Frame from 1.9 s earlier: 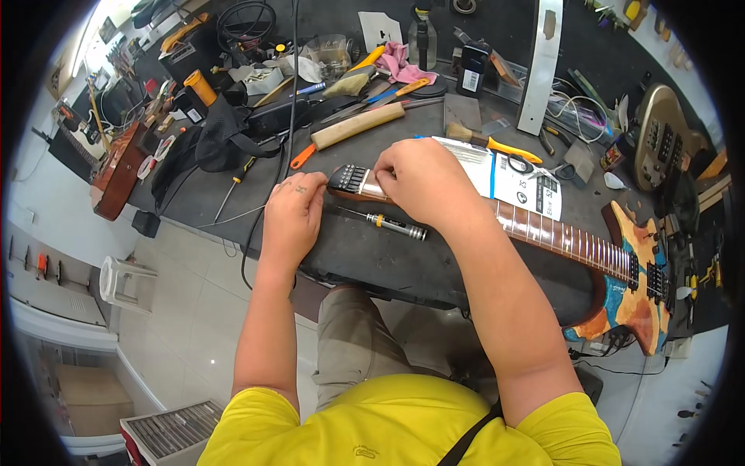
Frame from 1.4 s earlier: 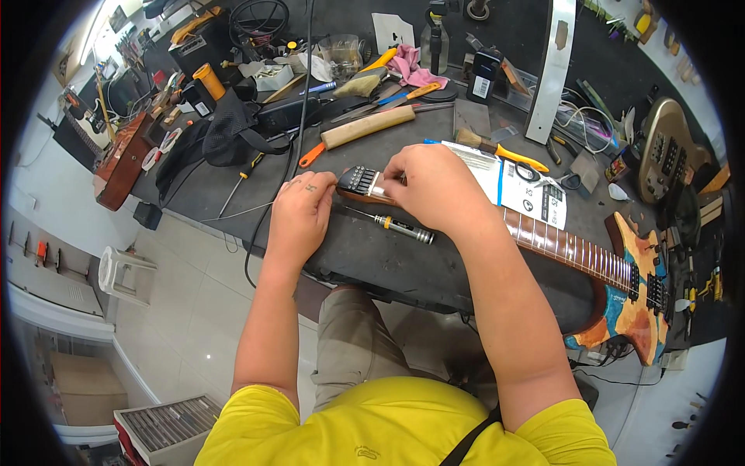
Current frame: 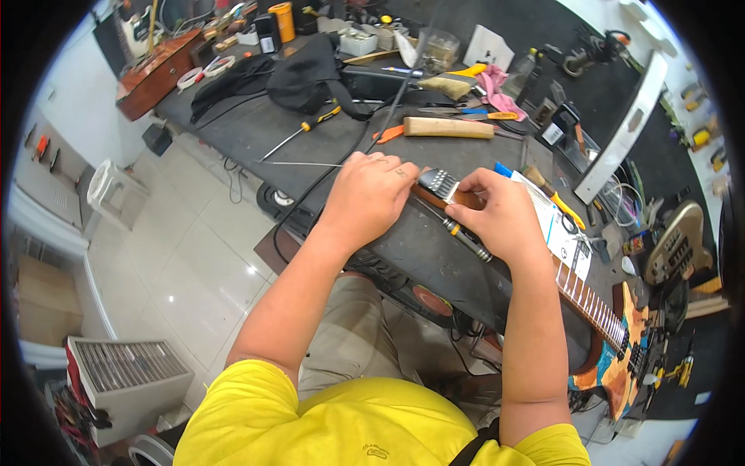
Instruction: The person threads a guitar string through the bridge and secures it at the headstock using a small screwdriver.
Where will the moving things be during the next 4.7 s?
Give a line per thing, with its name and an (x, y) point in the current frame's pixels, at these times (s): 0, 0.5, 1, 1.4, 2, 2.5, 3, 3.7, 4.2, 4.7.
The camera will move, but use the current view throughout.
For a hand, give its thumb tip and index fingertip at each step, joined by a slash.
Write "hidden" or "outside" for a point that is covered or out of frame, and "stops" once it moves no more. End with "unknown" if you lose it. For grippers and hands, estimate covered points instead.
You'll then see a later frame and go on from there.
thin metal guitar string: (328, 165) (327, 166) (319, 165) (318, 166) (305, 164) (325, 156) (310, 159) (321, 159) (322, 165) (317, 172)
left hand: (408, 179)/(411, 174) (396, 172)/(398, 166) (394, 164)/(397, 160) (396, 172)/(398, 167) (374, 158)/(376, 154) (398, 163)/(401, 158) (392, 166)/(395, 161) (405, 170)/(409, 165) (405, 173)/(408, 167) (414, 183)/(402, 177)
right hand: (450, 205)/(465, 188) (436, 202)/(448, 187) (562, 179)/(563, 176) (577, 209)/(585, 204) (608, 381)/(613, 375) (626, 398)/(625, 394) (649, 388)/(651, 383) (491, 310)/(496, 301) (492, 309)/(498, 299) (510, 272)/(533, 241)

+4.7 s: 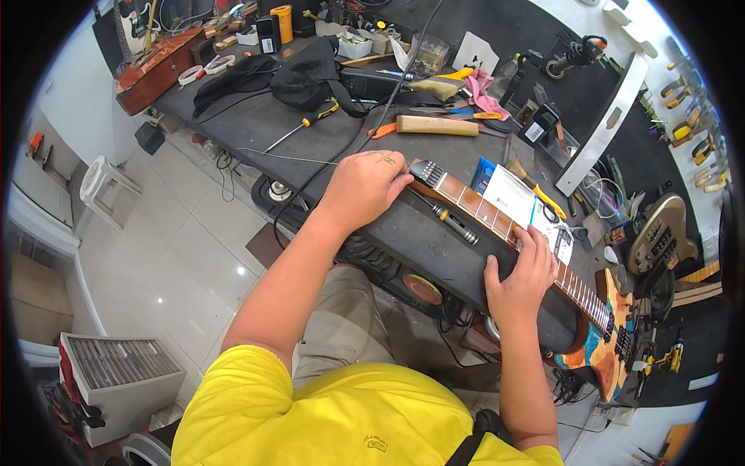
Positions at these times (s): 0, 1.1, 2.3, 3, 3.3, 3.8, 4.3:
thin metal guitar string: (319, 162) (317, 181) (314, 186) (312, 189) (301, 183) hidden hidden
left hand: (408, 174)/(397, 169) (396, 187)/(392, 184) (395, 177)/(393, 175) (394, 169)/(393, 166) (390, 167)/(391, 162) (371, 158)/(371, 155) (366, 154)/(365, 153)
right hand: (497, 258)/(518, 228) (489, 257)/(511, 227) (487, 258)/(511, 228) (488, 258)/(512, 228) (485, 260)/(509, 227) (473, 252)/(502, 222) (474, 252)/(502, 224)

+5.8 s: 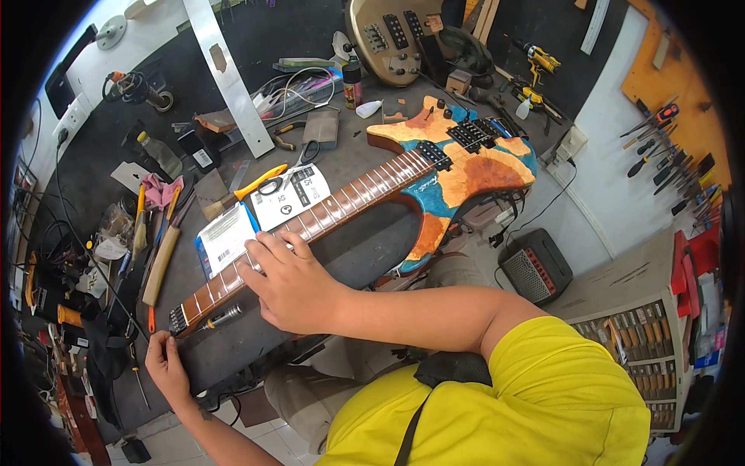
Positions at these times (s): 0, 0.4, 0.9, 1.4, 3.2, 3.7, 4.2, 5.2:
right hand: (264, 296)/(244, 264) (261, 299)/(241, 268) (279, 285)/(252, 254) (281, 282)/(254, 250) stops

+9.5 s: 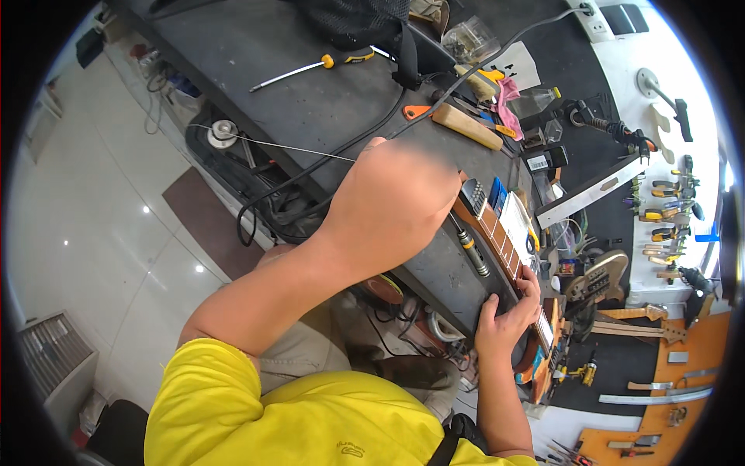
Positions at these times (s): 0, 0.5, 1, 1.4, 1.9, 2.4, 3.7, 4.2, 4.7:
thin metal guitar string: (317, 153) (313, 169) (311, 162) (305, 154) (310, 149) (327, 122) (332, 114) (326, 106) (303, 95)
left hand: (435, 190)/(437, 180) (424, 203)/(423, 198) (414, 210)/(420, 197) (410, 203)/(415, 194) (405, 190)/(428, 159) (418, 157)/(422, 155) (420, 151)/(422, 151) (412, 148)/(415, 146) (379, 117)/(379, 114)
right hand: (493, 297)/(518, 278) (500, 307)/(522, 286) (500, 308)/(522, 286) (495, 308)/(520, 287) (476, 293)/(505, 273) (471, 287)/(504, 267) (473, 285)/(506, 265) (472, 281)/(505, 260) (468, 279)/(502, 262)

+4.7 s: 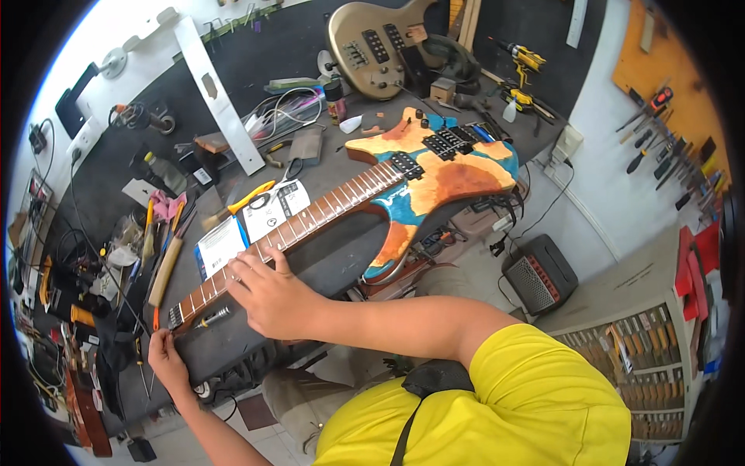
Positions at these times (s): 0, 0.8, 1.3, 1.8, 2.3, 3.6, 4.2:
right hand: (249, 309)/(232, 279) (264, 327)/(248, 310) (430, 160)/(431, 154) (429, 167)/(436, 164) (424, 168)/(433, 165) (426, 163)/(431, 153) (493, 123)/(492, 117)

